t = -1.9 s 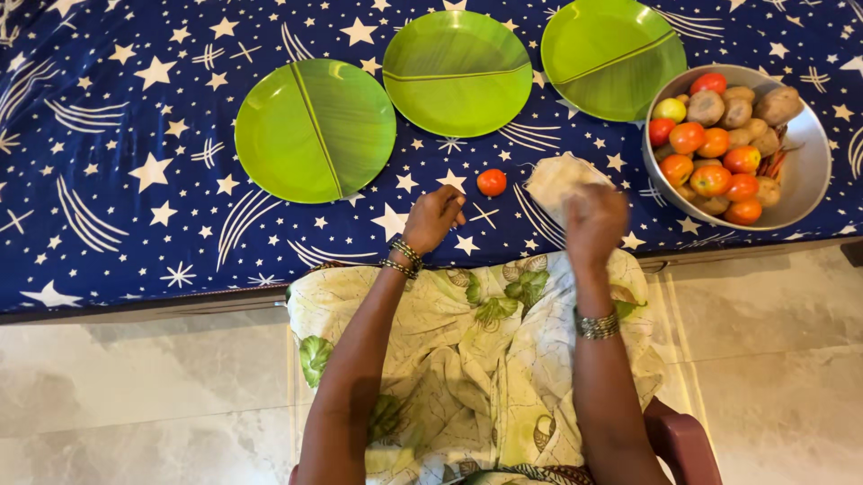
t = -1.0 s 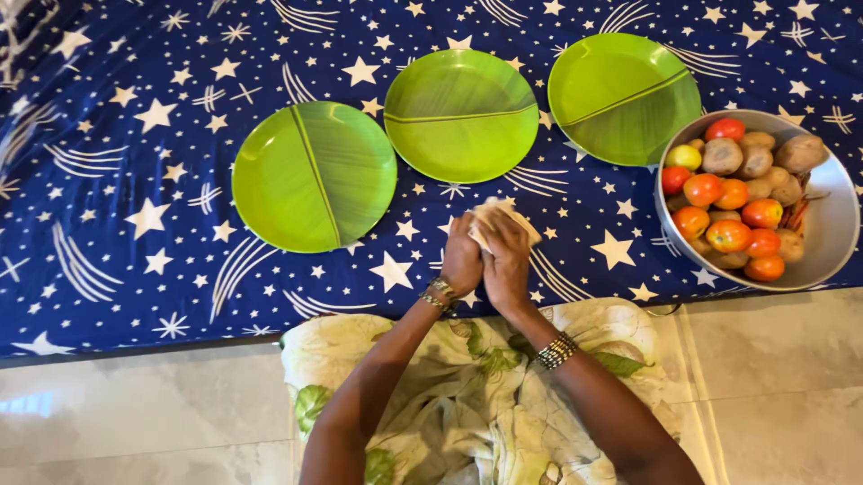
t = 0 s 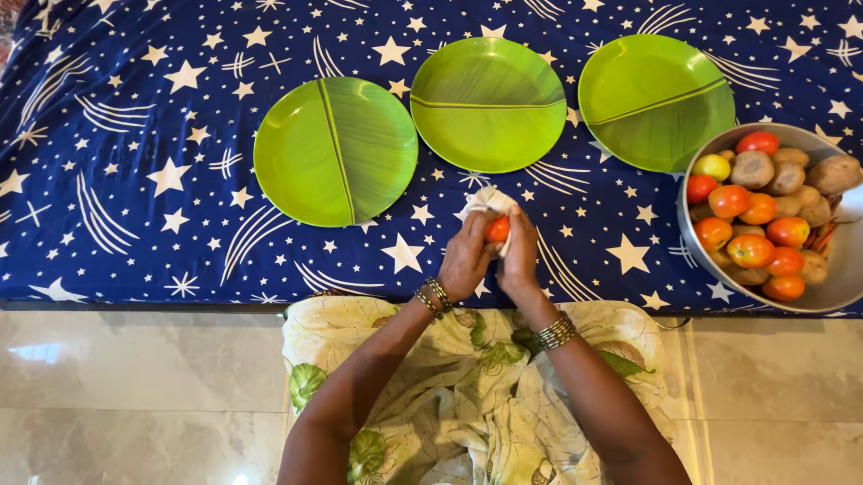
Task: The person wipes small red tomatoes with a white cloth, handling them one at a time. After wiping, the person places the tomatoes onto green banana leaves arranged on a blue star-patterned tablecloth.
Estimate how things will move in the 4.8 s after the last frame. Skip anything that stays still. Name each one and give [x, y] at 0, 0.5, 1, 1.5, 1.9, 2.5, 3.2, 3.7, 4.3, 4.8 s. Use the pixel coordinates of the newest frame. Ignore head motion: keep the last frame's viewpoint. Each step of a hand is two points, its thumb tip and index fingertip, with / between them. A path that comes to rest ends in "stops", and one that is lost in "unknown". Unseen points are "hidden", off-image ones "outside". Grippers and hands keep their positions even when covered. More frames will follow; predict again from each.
small red tomato: [496, 229] [458, 197] [475, 210] [461, 197] [500, 227] [500, 223] [491, 209] [491, 212] [491, 216] [481, 225]
white wiping cloth: [489, 210] [509, 209] [493, 220] [507, 202] [509, 197] [513, 205] [507, 212] [507, 214] [507, 218] [488, 218]
left hand: [498, 241]/[494, 215] [460, 204]/[454, 179] [486, 226]/[474, 194] [476, 210]/[451, 186] [504, 244]/[489, 216] [501, 239]/[490, 206] [491, 227]/[489, 192] [494, 225]/[486, 191] [497, 232]/[487, 201] [477, 230]/[481, 202]
right hand: [519, 209]/[497, 205] [550, 194]/[521, 185] [499, 215]/[502, 188] [519, 199]/[513, 191] [511, 201]/[513, 199] [518, 199]/[513, 193] [510, 205]/[506, 195] [511, 204]/[505, 193] [508, 202]/[500, 194] [493, 216]/[487, 204]

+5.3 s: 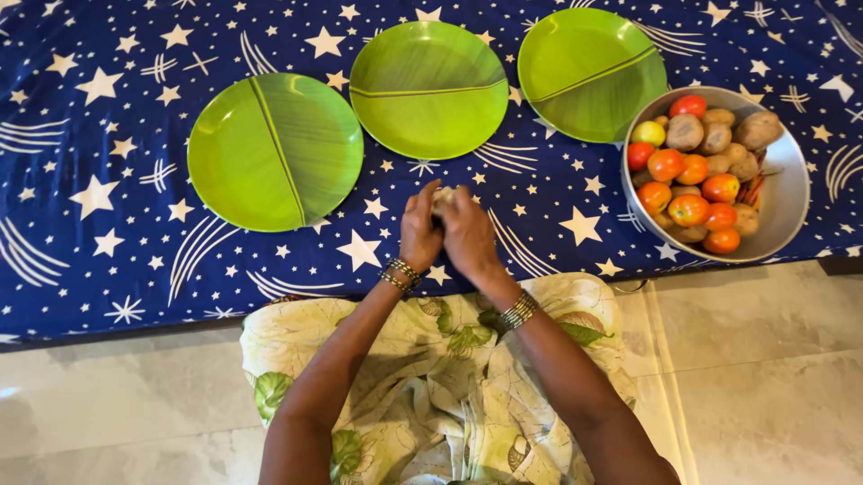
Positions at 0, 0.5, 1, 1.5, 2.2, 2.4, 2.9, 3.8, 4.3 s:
small red tomato: [445, 212] [447, 210] [449, 208] [444, 208] [301, 155] [280, 153] [275, 153] [257, 143] [257, 143]
small orange-red tomato: [689, 209] [689, 209] [689, 209] [689, 209] [689, 209] [689, 209] [689, 209] [640, 213] [612, 216]
white wiping cloth: [442, 198] [443, 201] [461, 202] [461, 222] [461, 228] [461, 229] [456, 224] [436, 200] hidden
left hand: [440, 216]/[437, 181] [443, 213]/[429, 179] [454, 224]/[432, 182] [449, 220]/[435, 194] [321, 165]/[286, 152] [296, 163]/[265, 150] [297, 163]/[242, 156] [687, 222]/[712, 206] [620, 230]/[619, 192]
right hand: [447, 212]/[443, 205] [448, 216]/[444, 203] [466, 204]/[456, 190] [464, 208]/[456, 190] [469, 213]/[456, 198] [468, 214]/[456, 199] [463, 213]/[451, 197] [446, 215]/[436, 200] [444, 216]/[436, 200]

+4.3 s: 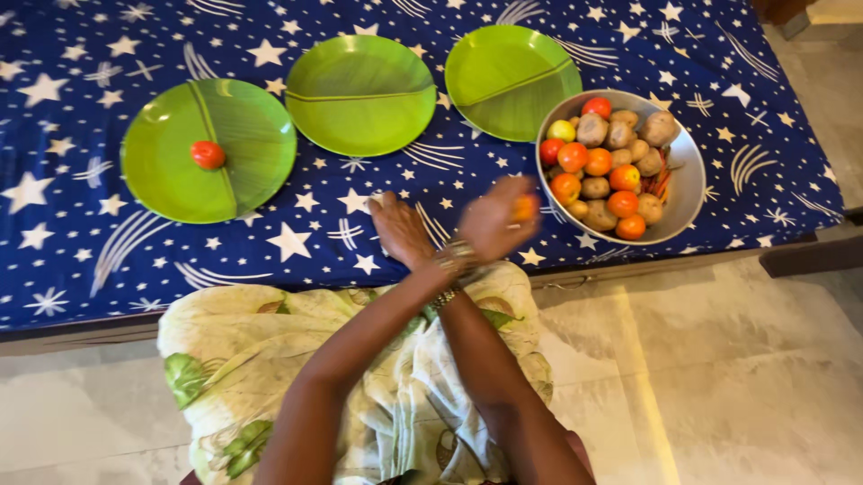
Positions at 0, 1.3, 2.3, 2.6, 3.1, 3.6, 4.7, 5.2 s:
small orange-red tomato: [523, 207] hidden [332, 216] [334, 220] [335, 224] [329, 216] [371, 192] [375, 200]
white wiping cloth: hidden [338, 208] [356, 233] [399, 224] [397, 231] [415, 231] [369, 191] [372, 201]
left hand: [531, 220]/[527, 186] [360, 211]/[381, 226] [331, 218]/[329, 201] [347, 229]/[328, 205] [352, 227]/[327, 208] [342, 216]/[323, 204] [365, 191]/[373, 180] [382, 207]/[372, 187]
right hand: [382, 216]/[375, 202] [347, 201]/[342, 204] [377, 244]/[353, 219] [419, 238]/[404, 210] [414, 241]/[400, 216] [434, 244]/[424, 218] [384, 206]/[364, 180] [387, 212]/[368, 191]

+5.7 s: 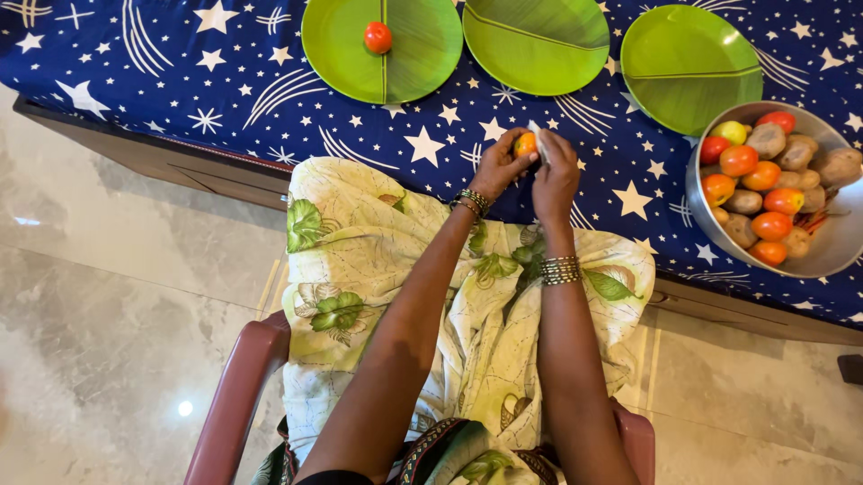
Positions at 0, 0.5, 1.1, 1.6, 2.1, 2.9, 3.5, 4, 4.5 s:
white wiping cloth: [538, 139] [537, 141] [538, 146] [538, 143] [545, 142] [553, 152] [554, 154] [549, 150] [547, 140]
left hand: [535, 158]/[530, 136] [531, 155]/[525, 134] [516, 138]/[518, 124] [518, 140]/[522, 127] [542, 165]/[538, 134] [542, 171]/[537, 139] [544, 174]/[538, 141] [542, 172]/[536, 142] [529, 157]/[537, 126]
right hand: [547, 159]/[542, 132] [546, 164]/[542, 132] [542, 163]/[543, 131] [543, 161]/[544, 128] [549, 159]/[546, 135] [556, 166]/[554, 140] [559, 168]/[557, 143] [554, 164]/[549, 141] [534, 167]/[531, 149]

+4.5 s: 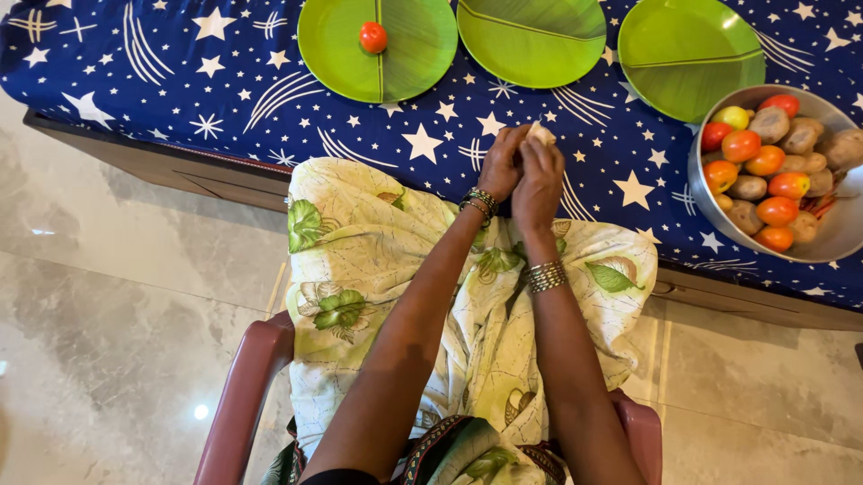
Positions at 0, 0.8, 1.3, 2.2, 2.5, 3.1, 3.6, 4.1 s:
left hand: [524, 153]/[531, 121] [531, 165]/[528, 134] [521, 145]/[518, 128] [534, 165]/[530, 140] [539, 151]/[522, 145] [539, 160]/[530, 133] [523, 147]/[516, 124] [532, 156]/[526, 121]
right hand: [529, 163]/[525, 145] [543, 159]/[532, 137] [528, 160]/[520, 148] [549, 156]/[542, 134] [547, 158]/[550, 131] [554, 157]/[554, 132] [547, 156]/[542, 131] [540, 162]/[545, 138]

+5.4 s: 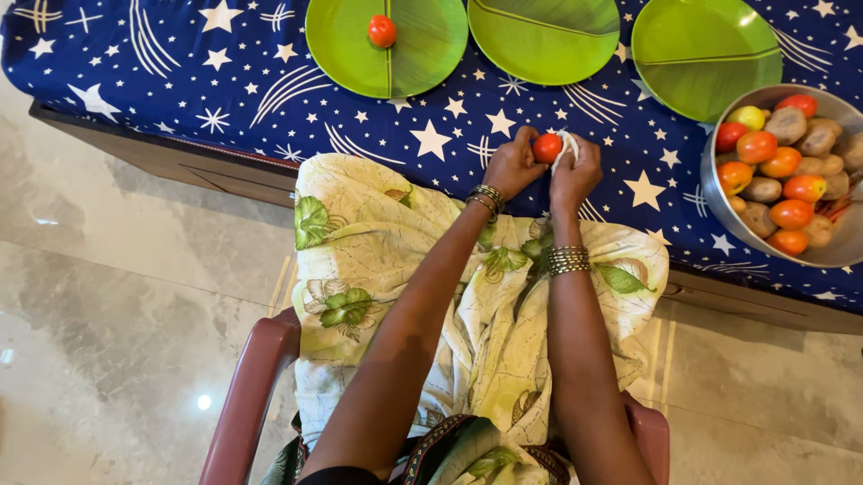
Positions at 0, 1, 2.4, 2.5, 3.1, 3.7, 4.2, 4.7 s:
white wiping cloth: [566, 150] [554, 139] [556, 137] [563, 148] [553, 142] [553, 134] [554, 140] [560, 149]
right hand: [570, 150]/[570, 134] [545, 154]/[547, 141] [559, 156]/[555, 138] [567, 157]/[565, 133] [559, 153]/[554, 134] [548, 163]/[547, 146] [546, 164]/[546, 150] [562, 159]/[563, 137]

